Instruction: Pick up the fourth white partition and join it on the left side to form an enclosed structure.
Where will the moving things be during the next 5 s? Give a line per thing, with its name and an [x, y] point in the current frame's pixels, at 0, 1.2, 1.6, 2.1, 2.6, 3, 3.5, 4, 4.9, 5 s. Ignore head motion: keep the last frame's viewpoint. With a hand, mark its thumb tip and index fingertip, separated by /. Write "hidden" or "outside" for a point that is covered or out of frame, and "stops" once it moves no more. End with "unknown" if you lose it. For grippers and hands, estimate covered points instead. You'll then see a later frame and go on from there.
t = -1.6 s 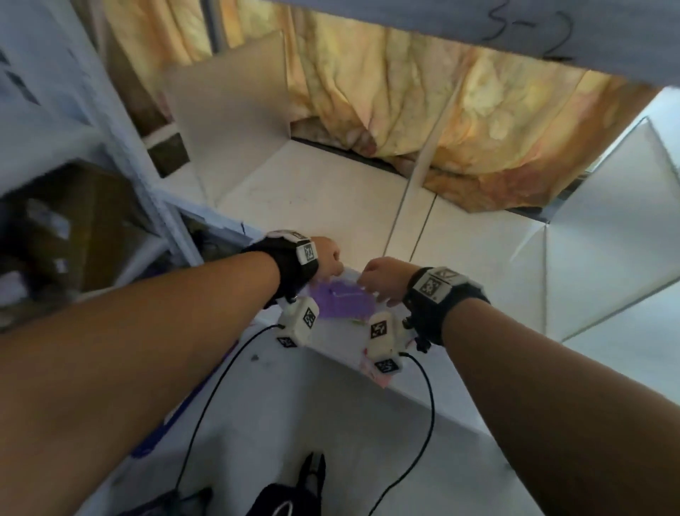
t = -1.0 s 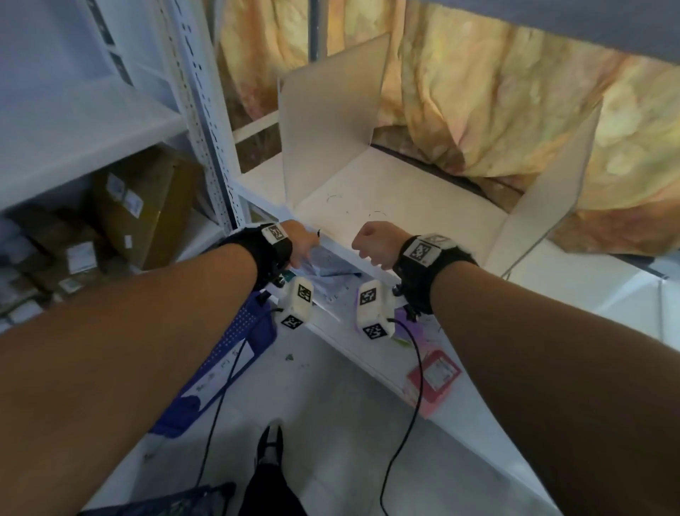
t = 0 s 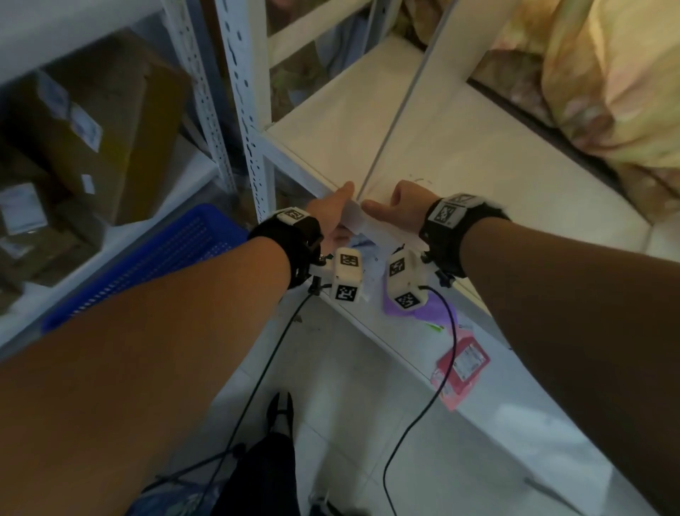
white partition panel: [441, 64] [467, 83] [485, 85] [484, 102] [488, 102] [489, 105] [496, 202] stops
left hand: [356, 185]/[346, 211] [375, 199]/[365, 225] [385, 207]/[370, 231] [387, 211]/[375, 234] [390, 212]/[376, 237] [389, 208]/[382, 239] [416, 248]/[402, 305] [551, 347]/[514, 392] [607, 386]/[580, 409] [605, 386]/[580, 410]
right hand: [354, 204]/[394, 207] [376, 218]/[407, 217] [386, 230]/[404, 217] [383, 230]/[404, 215] [383, 234]/[403, 215] [380, 235]/[406, 212] [470, 278]/[471, 277] [566, 447]/[569, 451] outside outside/[678, 443]

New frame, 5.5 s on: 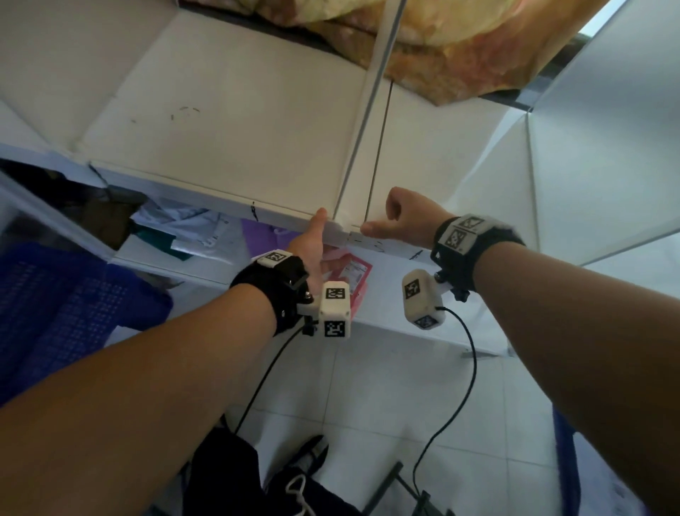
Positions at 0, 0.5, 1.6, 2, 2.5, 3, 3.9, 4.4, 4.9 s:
white partition panel: [374, 90] [374, 90] [384, 89] [399, 45] [399, 45] [399, 45] [391, 54] [317, 44] [296, 48]
left hand: [331, 208]/[342, 238] [345, 211]/[356, 242] [322, 210]/[354, 250] [308, 219]/[334, 257] [292, 225]/[306, 258] [309, 220]/[315, 255] [345, 212]/[351, 240] [300, 203]/[309, 227] [282, 197]/[297, 222]
right hand: [358, 227]/[387, 218] [364, 230]/[392, 221] [353, 233]/[366, 230] [347, 249]/[352, 247] [342, 273]/[347, 284] [348, 242]/[361, 247] [341, 225]/[361, 225] [297, 214]/[313, 217] [286, 208]/[303, 215]

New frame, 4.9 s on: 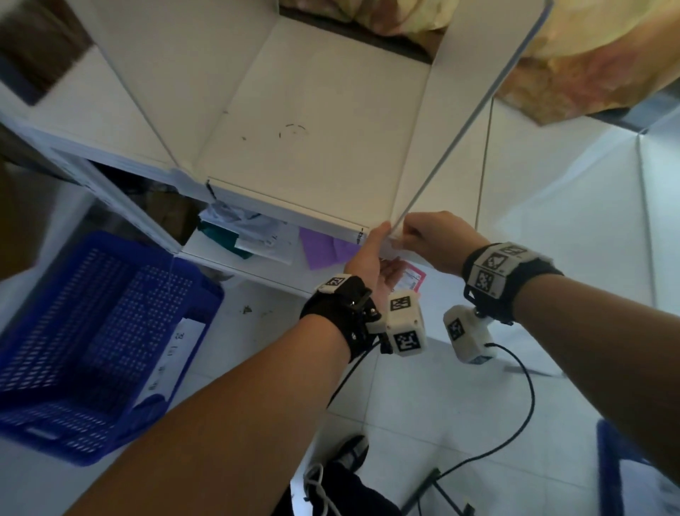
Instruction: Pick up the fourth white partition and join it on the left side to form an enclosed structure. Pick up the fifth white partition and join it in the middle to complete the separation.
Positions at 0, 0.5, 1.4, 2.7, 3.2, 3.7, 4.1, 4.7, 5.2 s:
white partition panel: [189, 64] [189, 64] [189, 64] outside outside outside [234, 15] [234, 15] hidden
white partition panel: [462, 90] [462, 81] [467, 76] [452, 57] stops
left hand: [394, 226]/[396, 247] [390, 226]/[398, 247] [379, 227]/[402, 251] [183, 150]/[218, 184] [187, 158]/[210, 188] [184, 152]/[215, 182] [200, 169]/[240, 211] [530, 336]/[539, 346] [669, 313]/[613, 339]
right hand: [395, 236]/[413, 245] [388, 236]/[411, 243] [386, 246]/[411, 244] [195, 155]/[224, 161] [204, 165]/[230, 162] [209, 164]/[232, 163] [230, 163]/[235, 168] [539, 332]/[534, 347] [679, 339]/outside

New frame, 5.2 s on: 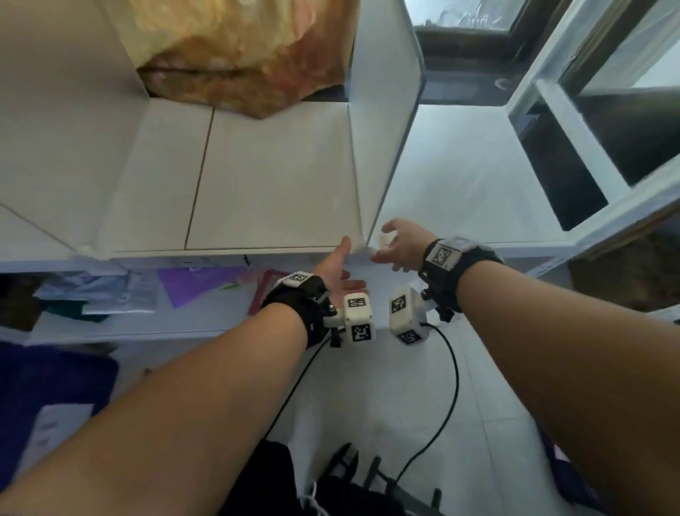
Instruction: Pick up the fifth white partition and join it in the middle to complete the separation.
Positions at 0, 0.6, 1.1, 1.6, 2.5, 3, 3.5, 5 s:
white partition panel: [382, 112] [387, 135] [374, 142] [321, 130] [288, 120] [275, 122] [266, 127] [264, 121]
left hand: [353, 236]/[353, 273] [364, 236]/[387, 257] [354, 236]/[375, 255] [311, 241]/[334, 251] [275, 236]/[309, 257] [275, 242]/[299, 260] [283, 261]/[293, 261] [250, 235]/[287, 255]
right hand: [369, 253]/[383, 234] [363, 254]/[378, 251] [350, 256]/[366, 253] [305, 257]/[319, 253] [283, 251]/[303, 251] [274, 251]/[303, 251] [259, 252]/[302, 254] [264, 249]/[289, 245]

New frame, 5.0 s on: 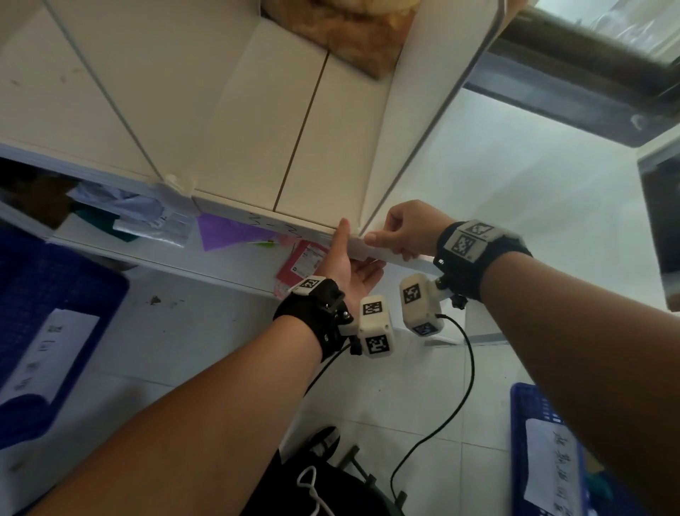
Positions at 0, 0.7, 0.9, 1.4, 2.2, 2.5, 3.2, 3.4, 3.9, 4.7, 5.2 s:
white partition panel: [165, 69] [165, 69] [165, 69] [165, 69] [165, 69] [165, 69] [246, 9] [241, 4] [216, 2] outside outside
white partition panel: [425, 96] [440, 48] [440, 46] [431, 63] [428, 21] stops
left hand: [349, 218]/[371, 247] [377, 217]/[346, 216] [391, 210]/[366, 218] [368, 222]/[359, 230] [202, 218]/[189, 228] [123, 179]/[89, 168] [178, 159]/[172, 170] [179, 164]/[173, 175] [175, 174]/[169, 186] outside outside
right hand: [362, 238]/[384, 240] [350, 253]/[369, 245] [350, 243]/[357, 240] [359, 244]/[369, 245] [335, 305]/[352, 309] [193, 213]/[219, 204] [174, 197]/[197, 181] [174, 199]/[197, 179] [175, 202]/[201, 179] outside outside

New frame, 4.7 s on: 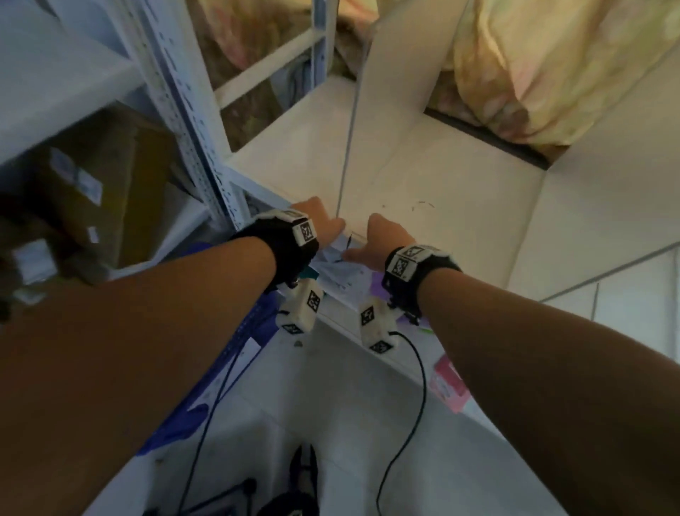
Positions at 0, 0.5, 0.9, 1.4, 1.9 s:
white partition panel: [395, 90] [384, 97] [380, 92] [523, 51] [523, 51]
left hand: [341, 220]/[318, 218] [341, 204]/[331, 215] [342, 215]/[332, 218] [354, 213]/[333, 210] outside/[568, 259]
right hand: [339, 253]/[368, 233] [339, 226]/[348, 228] [334, 231]/[355, 219] [397, 216]/[416, 220] unknown

